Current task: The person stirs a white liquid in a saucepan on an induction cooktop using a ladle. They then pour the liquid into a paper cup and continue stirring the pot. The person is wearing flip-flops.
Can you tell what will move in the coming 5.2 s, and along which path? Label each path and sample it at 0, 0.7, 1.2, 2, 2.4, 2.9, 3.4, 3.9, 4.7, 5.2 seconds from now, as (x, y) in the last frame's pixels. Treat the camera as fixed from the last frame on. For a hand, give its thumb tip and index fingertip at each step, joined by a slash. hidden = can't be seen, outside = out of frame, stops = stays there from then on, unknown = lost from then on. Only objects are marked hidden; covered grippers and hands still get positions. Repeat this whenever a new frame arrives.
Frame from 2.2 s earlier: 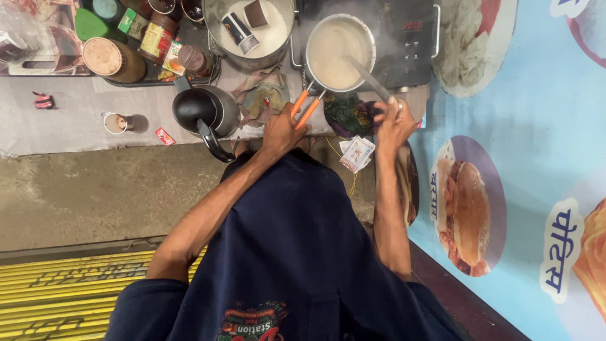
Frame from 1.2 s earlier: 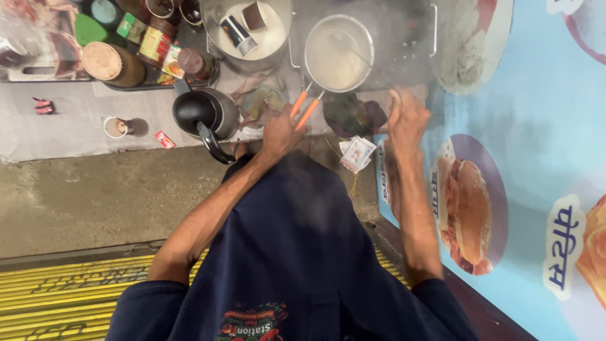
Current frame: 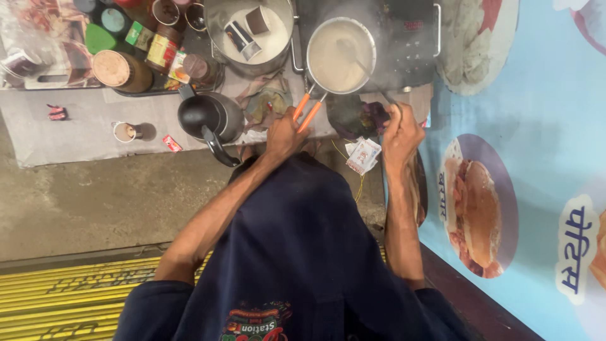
long steel ladle: (370, 76) (416, 77) (366, 68) (390, 79) (384, 87) (365, 89) (414, 78) (387, 89) (393, 90) (374, 87)
right hand: (400, 109)/(394, 106) (445, 143)/(438, 137) (394, 89)/(391, 85) (430, 130)/(422, 130) (420, 127)/(414, 125) (402, 115)/(395, 117) (451, 130)/(444, 123) (416, 93)/(408, 99) (425, 128)/(416, 122) (409, 109)/(403, 109)

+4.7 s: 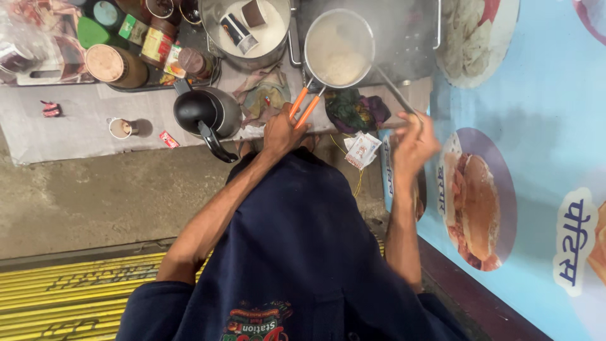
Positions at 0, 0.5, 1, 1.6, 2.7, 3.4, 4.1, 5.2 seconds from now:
long steel ladle: (384, 79) (367, 77) (389, 77) (372, 81) (361, 75) (381, 75) (362, 82) (357, 74)
right hand: (417, 117)/(409, 112) (403, 99)/(397, 99) (421, 118)/(417, 110) (403, 87)/(395, 93) (394, 93)/(385, 98) (418, 126)/(412, 116) (399, 89)/(391, 93) (392, 94)/(385, 97)

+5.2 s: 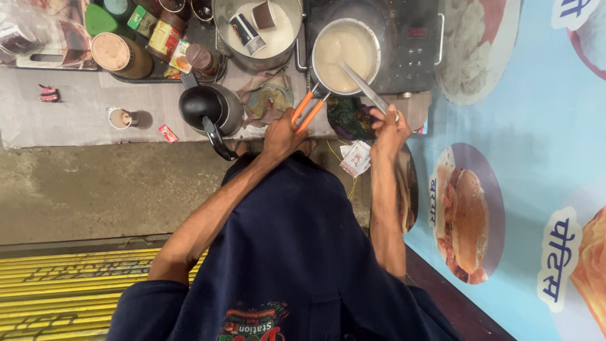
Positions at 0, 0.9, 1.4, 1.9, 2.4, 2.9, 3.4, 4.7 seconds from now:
long steel ladle: (361, 84) (372, 65) (362, 88) (401, 83) (367, 92) (414, 84) (363, 92) (352, 89)
saucepan with orange handle: (346, 58) (346, 58) (344, 57) (343, 58) (345, 58) (344, 60) (343, 61) (351, 69)
left hand: (308, 133)/(296, 115) (308, 134)/(296, 116) (308, 132)/(295, 116) (307, 133)/(295, 115) (307, 134)/(293, 118) (305, 134)/(293, 117) (305, 135)/(295, 120) (222, 146)/(214, 152)
right hand: (393, 107)/(386, 109) (392, 88)/(394, 88) (404, 107)/(395, 111) (436, 140)/(430, 133) (406, 99)/(398, 104) (446, 143)/(437, 140) (395, 110)/(388, 112) (362, 127)/(367, 113)

